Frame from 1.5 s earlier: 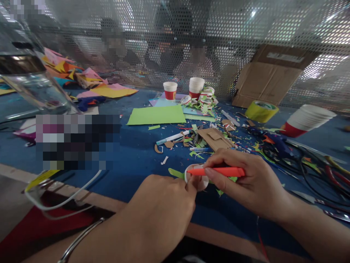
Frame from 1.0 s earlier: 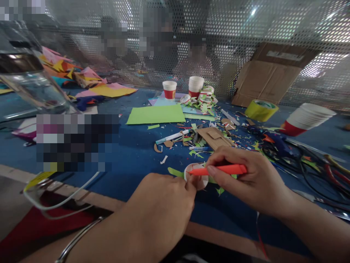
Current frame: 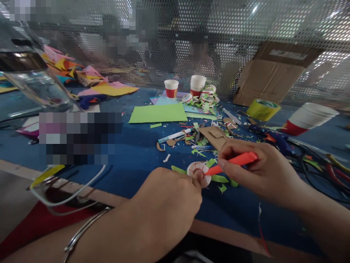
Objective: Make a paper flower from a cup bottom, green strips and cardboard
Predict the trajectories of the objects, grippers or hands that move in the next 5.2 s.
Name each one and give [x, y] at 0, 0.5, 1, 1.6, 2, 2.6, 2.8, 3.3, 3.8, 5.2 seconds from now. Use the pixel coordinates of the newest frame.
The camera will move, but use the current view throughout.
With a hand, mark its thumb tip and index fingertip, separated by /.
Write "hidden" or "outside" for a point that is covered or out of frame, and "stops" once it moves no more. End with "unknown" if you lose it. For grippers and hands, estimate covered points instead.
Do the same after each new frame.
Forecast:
red marker pen: [231, 164] [228, 160] [228, 159] [228, 169] [228, 171] [225, 174] [223, 176] [226, 167] [259, 157] [259, 148]
left hand: [183, 188]/[188, 194] [190, 182]/[186, 192] [198, 174]/[182, 183] [194, 165]/[186, 176] [193, 171]/[191, 178] unknown
right hand: [221, 164]/[226, 171] [220, 162]/[227, 170] [221, 156]/[228, 166] [220, 168]/[221, 179] [219, 169]/[223, 181] [212, 174]/[217, 181] [210, 174]/[212, 182] [217, 164]/[217, 173] [244, 151]/[251, 164] [246, 142]/[250, 155]

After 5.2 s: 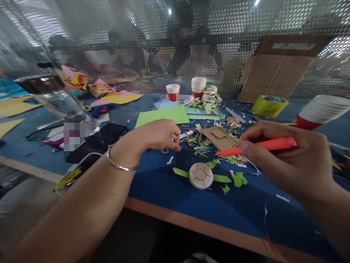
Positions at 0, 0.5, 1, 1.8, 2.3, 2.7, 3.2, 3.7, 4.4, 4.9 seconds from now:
red marker pen: [256, 148] [257, 149] [230, 162] [227, 166] [230, 171] [228, 164] [227, 165] [231, 168] [228, 165] [227, 165]
left hand: [180, 151]/[174, 148] [185, 150]/[187, 150] [199, 193]/[197, 163] [200, 189]/[198, 169] [200, 189]/[197, 170] [198, 189]/[199, 170] [198, 190]/[202, 170] [200, 188]/[196, 169] [198, 191]/[199, 171] [198, 190]/[201, 170]
right hand: [243, 142]/[248, 155] [241, 144]/[246, 157] [216, 159]/[220, 167] [214, 164]/[218, 173] [216, 167]/[221, 177] [216, 161]/[220, 170] [213, 161]/[218, 170] [217, 165]/[222, 174] [215, 162]/[219, 171] [215, 162]/[218, 170]

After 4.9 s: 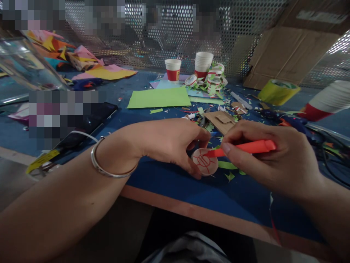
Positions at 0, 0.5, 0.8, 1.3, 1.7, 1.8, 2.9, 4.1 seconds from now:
right hand: [226, 146]/[228, 155] [228, 148]/[232, 159] [231, 149]/[234, 160] [220, 150]/[225, 158] [221, 151]/[226, 160] [220, 152]/[226, 160] [224, 148]/[229, 159] [228, 146]/[232, 156]

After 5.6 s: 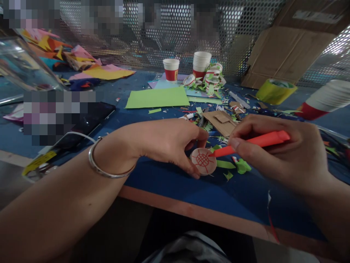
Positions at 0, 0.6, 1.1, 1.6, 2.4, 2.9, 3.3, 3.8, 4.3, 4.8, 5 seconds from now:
red marker pen: [249, 145] [241, 143] [243, 152] [242, 150] [246, 139] [243, 140] [240, 140] [243, 139] [263, 129] [259, 132] [259, 134]
white cup bottom with green strips: [203, 161] [201, 162] [202, 161] [203, 160] [204, 160] [205, 161] [206, 160] [207, 159] [209, 147] [210, 149] [211, 150]
left hand: [201, 178]/[198, 155] [199, 179]/[195, 155] [201, 177]/[197, 153] [202, 178]/[197, 153] [202, 178]/[199, 153] [203, 178]/[202, 153] [204, 179]/[199, 153] [205, 177]/[202, 152] [206, 167]/[206, 139] [207, 168]/[207, 142] [211, 169]/[205, 143]
right hand: [230, 141]/[239, 153] [222, 142]/[230, 151] [223, 151]/[230, 160] [224, 150]/[230, 158] [230, 138]/[234, 145] [225, 141]/[229, 147] [222, 138]/[225, 145] [225, 137]/[229, 146] [243, 123]/[251, 137] [240, 128]/[246, 139] [239, 131]/[244, 140]

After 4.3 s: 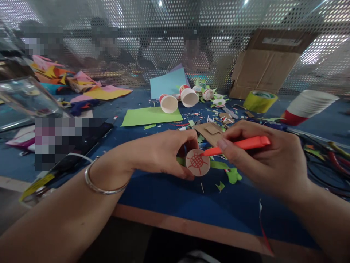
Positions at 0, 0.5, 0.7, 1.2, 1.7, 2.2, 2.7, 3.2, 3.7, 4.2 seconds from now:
red marker pen: [235, 147] [233, 149] [233, 150] [236, 151] [237, 150] [236, 151] [239, 152] [240, 149] [242, 150] [243, 151]
white cup bottom with green strips: [197, 162] [198, 165] [199, 165] [200, 163] [201, 166] [202, 166] stops
left hand: [195, 182]/[195, 154] [195, 183]/[195, 158] [198, 184]/[194, 159] [202, 184]/[194, 159] [204, 187]/[196, 162] [205, 187]/[197, 162] [204, 187]/[199, 161] [202, 184]/[199, 158] [201, 187]/[200, 161] [202, 185]/[203, 159]
right hand: [220, 142]/[227, 154] [218, 146]/[224, 155] [218, 149]/[223, 156] [220, 148]/[224, 156] [220, 148]/[223, 155] [222, 147]/[224, 155] [223, 147]/[224, 155] [224, 144]/[227, 153] stops

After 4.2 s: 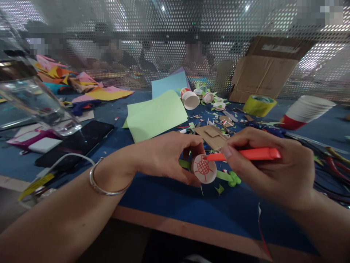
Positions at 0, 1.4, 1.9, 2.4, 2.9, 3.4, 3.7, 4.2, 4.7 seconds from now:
red marker pen: [242, 155] [242, 161] [244, 161] [244, 161] [246, 160] [247, 159] [248, 164] [243, 167] [243, 169]
left hand: [202, 187]/[203, 162] [206, 192]/[205, 165] [206, 189]/[205, 163] [206, 192]/[207, 165] [202, 190]/[206, 164] [206, 190]/[206, 163] [205, 189]/[205, 163] [207, 190]/[206, 164] [209, 182]/[207, 161]
right hand: [225, 150]/[229, 160] [223, 156]/[227, 165] [225, 155]/[227, 165] [225, 155]/[227, 163] [228, 153]/[231, 163] [228, 152]/[233, 163] [227, 157]/[229, 166] [222, 160]/[224, 168] [223, 162]/[223, 170]

